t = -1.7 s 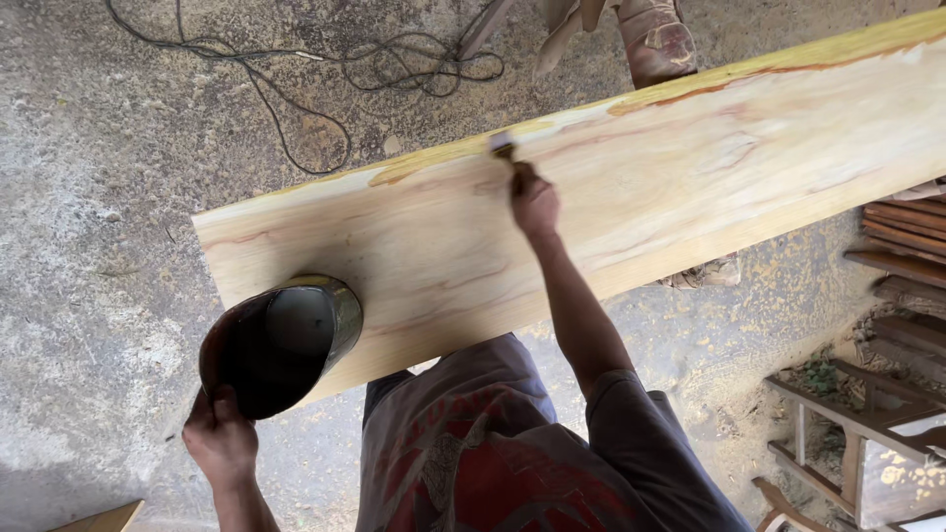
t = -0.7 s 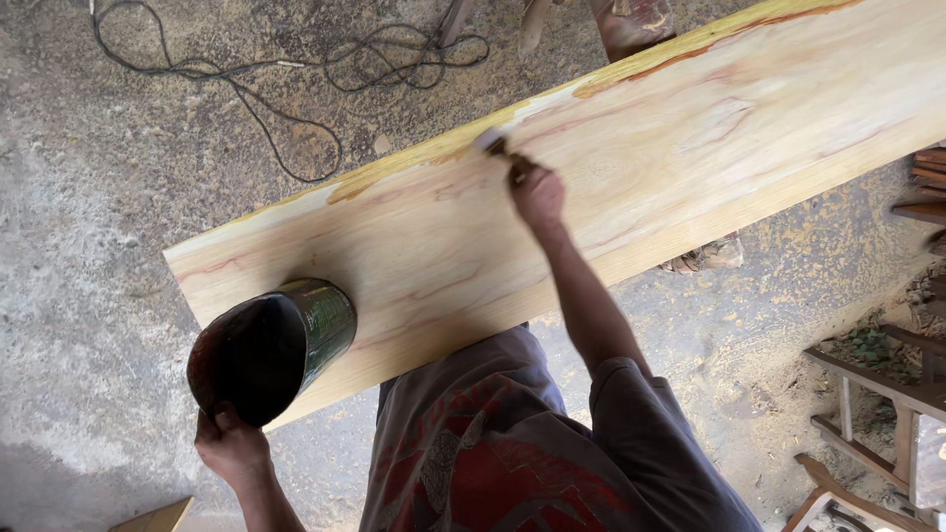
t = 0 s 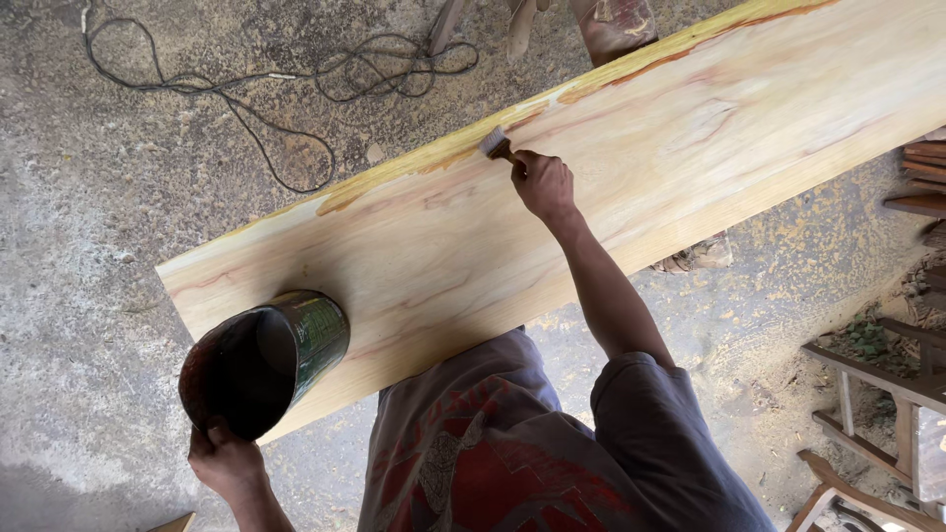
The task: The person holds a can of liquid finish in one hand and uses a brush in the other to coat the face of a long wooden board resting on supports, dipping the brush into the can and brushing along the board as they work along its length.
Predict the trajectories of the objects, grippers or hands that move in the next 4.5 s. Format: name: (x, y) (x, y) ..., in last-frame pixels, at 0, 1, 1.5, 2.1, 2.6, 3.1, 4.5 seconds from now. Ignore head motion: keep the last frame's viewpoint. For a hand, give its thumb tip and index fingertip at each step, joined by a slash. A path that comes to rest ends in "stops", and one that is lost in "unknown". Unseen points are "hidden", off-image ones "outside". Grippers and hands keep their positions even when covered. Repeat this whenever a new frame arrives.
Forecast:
green and yellow metal can: (262, 365) (264, 365) (265, 363) (259, 357) (257, 320) (268, 307) (487, 311)
yellow-handled paintbrush: (508, 155) (563, 118) (552, 130) (460, 190) (544, 228) (660, 374) (693, 325)
left hand: (213, 421)/(219, 408) (216, 423)/(220, 407) (217, 420)/(222, 407) (214, 413)/(211, 399) (224, 360)/(235, 350) (238, 356)/(244, 343) (452, 350)/(424, 304)
right hand: (535, 145)/(533, 141) (583, 112)/(582, 106) (577, 123)/(576, 119) (472, 204)/(474, 193) (561, 246)/(550, 239) (667, 388)/(669, 374) (711, 347)/(712, 332)

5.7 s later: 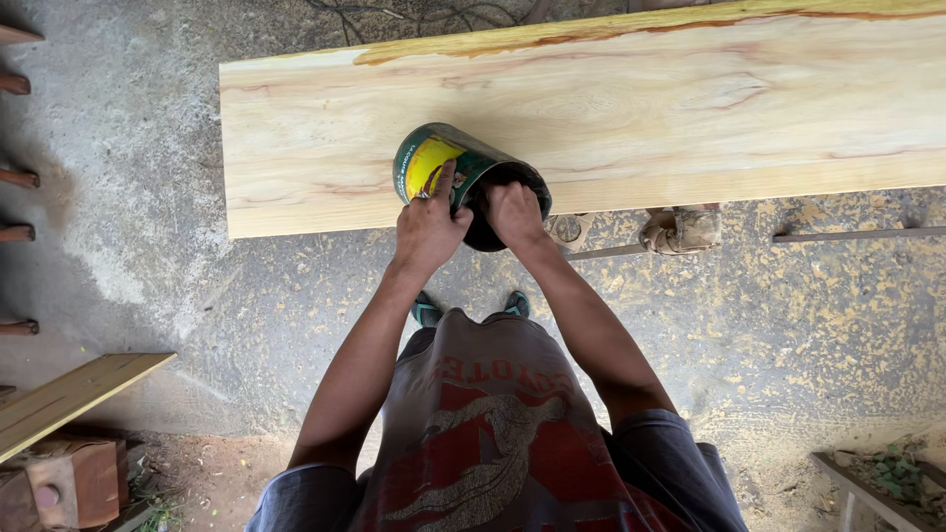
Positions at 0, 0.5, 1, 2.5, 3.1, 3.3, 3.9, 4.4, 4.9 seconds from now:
green and yellow metal can: (471, 182) (451, 181) (313, 188) (152, 261) (147, 219) (142, 222) (144, 216) (149, 204) (146, 199)
yellow-handled paintbrush: hidden (483, 204) (380, 196) (331, 101) (285, 97) (255, 101) (266, 95) (306, 92) (337, 95)
left hand: (458, 211)/(445, 158) (417, 205)/(403, 160) (265, 226)/(251, 190) (123, 290)/(127, 277) (114, 250)/(124, 238) (111, 254)/(121, 241) (115, 249)/(125, 236) (117, 235)/(126, 223) (111, 232)/(123, 217)
right hand: (483, 196)/(486, 191) (500, 215)/(507, 201) (405, 205)/(409, 190) (336, 108)/(342, 108) (286, 102)/(295, 102) (254, 107)/(265, 104) (260, 99)/(270, 96) (299, 95)/(307, 95) (330, 98)/(340, 98)

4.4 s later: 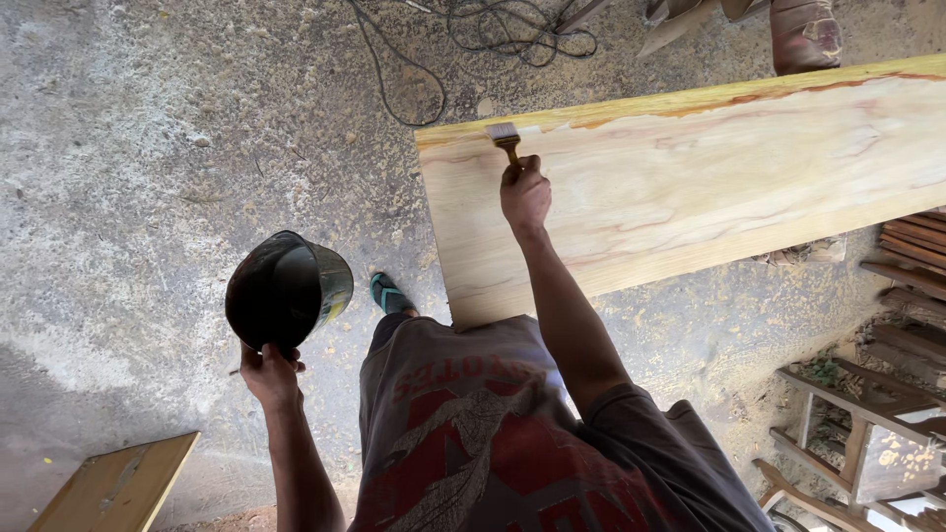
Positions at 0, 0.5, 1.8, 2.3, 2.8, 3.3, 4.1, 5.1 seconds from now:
green and yellow metal can: (288, 291) (296, 289) (321, 280) (319, 281) (328, 281) (336, 272) (319, 286) (297, 291)
yellow-handled paintbrush: (511, 154) (537, 154) (593, 151) (635, 141) (647, 139) (574, 160) (378, 297) (340, 291)
left hand: (269, 340)/(263, 320) (275, 340)/(272, 317) (298, 326)/(296, 306) (299, 329)/(294, 311) (312, 336)/(301, 313) (335, 281)/(312, 252) (281, 318)/(256, 282) (267, 318)/(240, 276)
right hand: (504, 157)/(512, 156) (531, 157)/(538, 156) (581, 158)/(587, 159) (633, 146)/(636, 149) (647, 140)/(649, 143) (584, 171)/(589, 163) (410, 303)/(408, 291) (361, 288)/(361, 279)

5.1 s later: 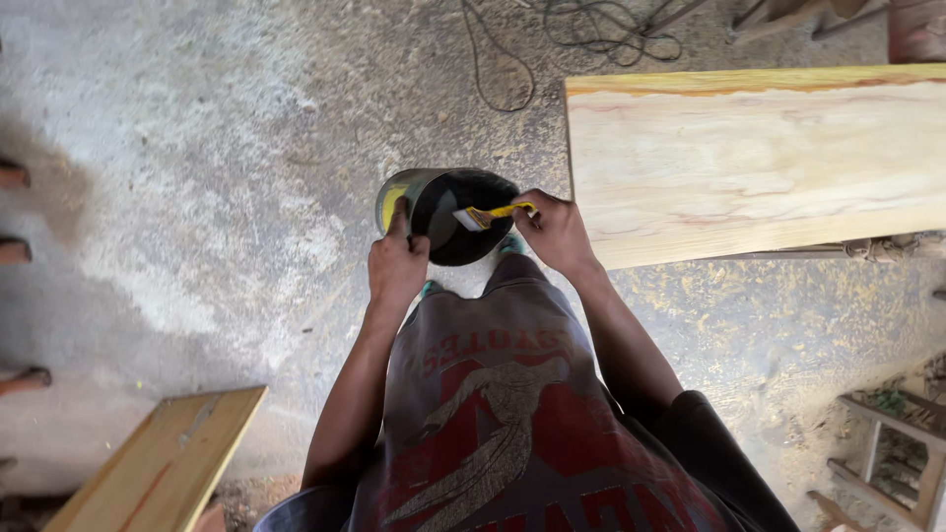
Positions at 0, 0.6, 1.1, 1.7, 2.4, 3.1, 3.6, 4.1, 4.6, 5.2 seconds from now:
green and yellow metal can: (446, 216) (445, 149) (472, 101) (423, 41) (405, 27) (418, 20) (480, 5) (551, 8) (672, 142) (846, 177)
yellow-handled paintbrush: (494, 214) (533, 160) (541, 149) (542, 147) (540, 125) (534, 184) (522, 298) (560, 395) (566, 490) outside
left hand: (417, 238)/(397, 196) (407, 164)/(397, 120) (431, 98)/(436, 60) (380, 16)/outside outside outside outside outside (624, 116)/(650, 105) (798, 164)/(826, 143)
right hand: (515, 212)/(515, 204) (558, 176)/(557, 164) (549, 172)/(553, 167) (531, 167)/(536, 169) (520, 153)/(523, 153) (515, 198)/(516, 205) (504, 303)/(511, 310) (545, 400)/(545, 399) (559, 497)/(561, 499) outside

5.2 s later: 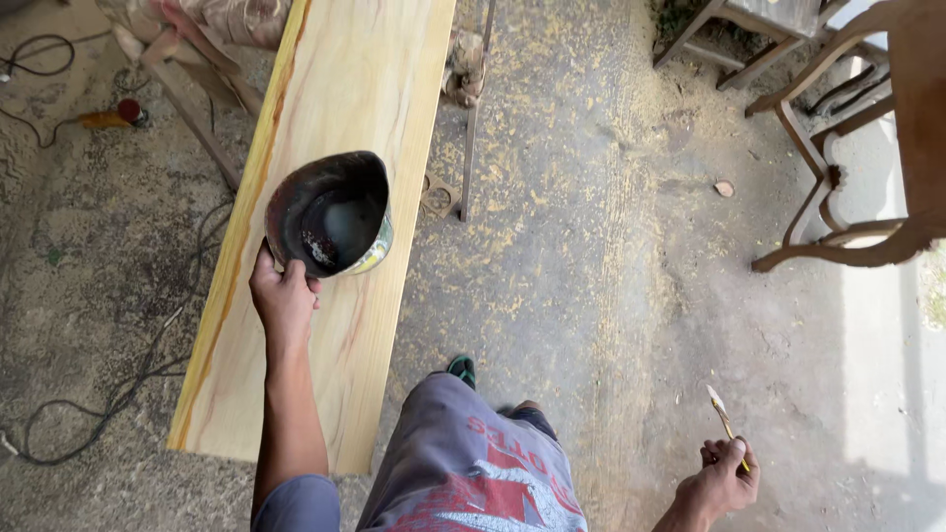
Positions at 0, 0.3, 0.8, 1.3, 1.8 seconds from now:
green and yellow metal can: (330, 216) (357, 167) (344, 137) (345, 127) (356, 116)
yellow-handled paintbrush: (726, 424) (709, 323) (631, 95) (505, 42) (456, 34)
left hand: (299, 269)/(288, 233) (330, 214)/(319, 185) (339, 183)/(315, 162) (350, 164)/(317, 153) (368, 140)/(331, 137)
right hand: (737, 443)/(736, 438) (722, 334)/(723, 327) (647, 105)/(644, 98) (521, 43)/(517, 41) (470, 43)/(466, 38)

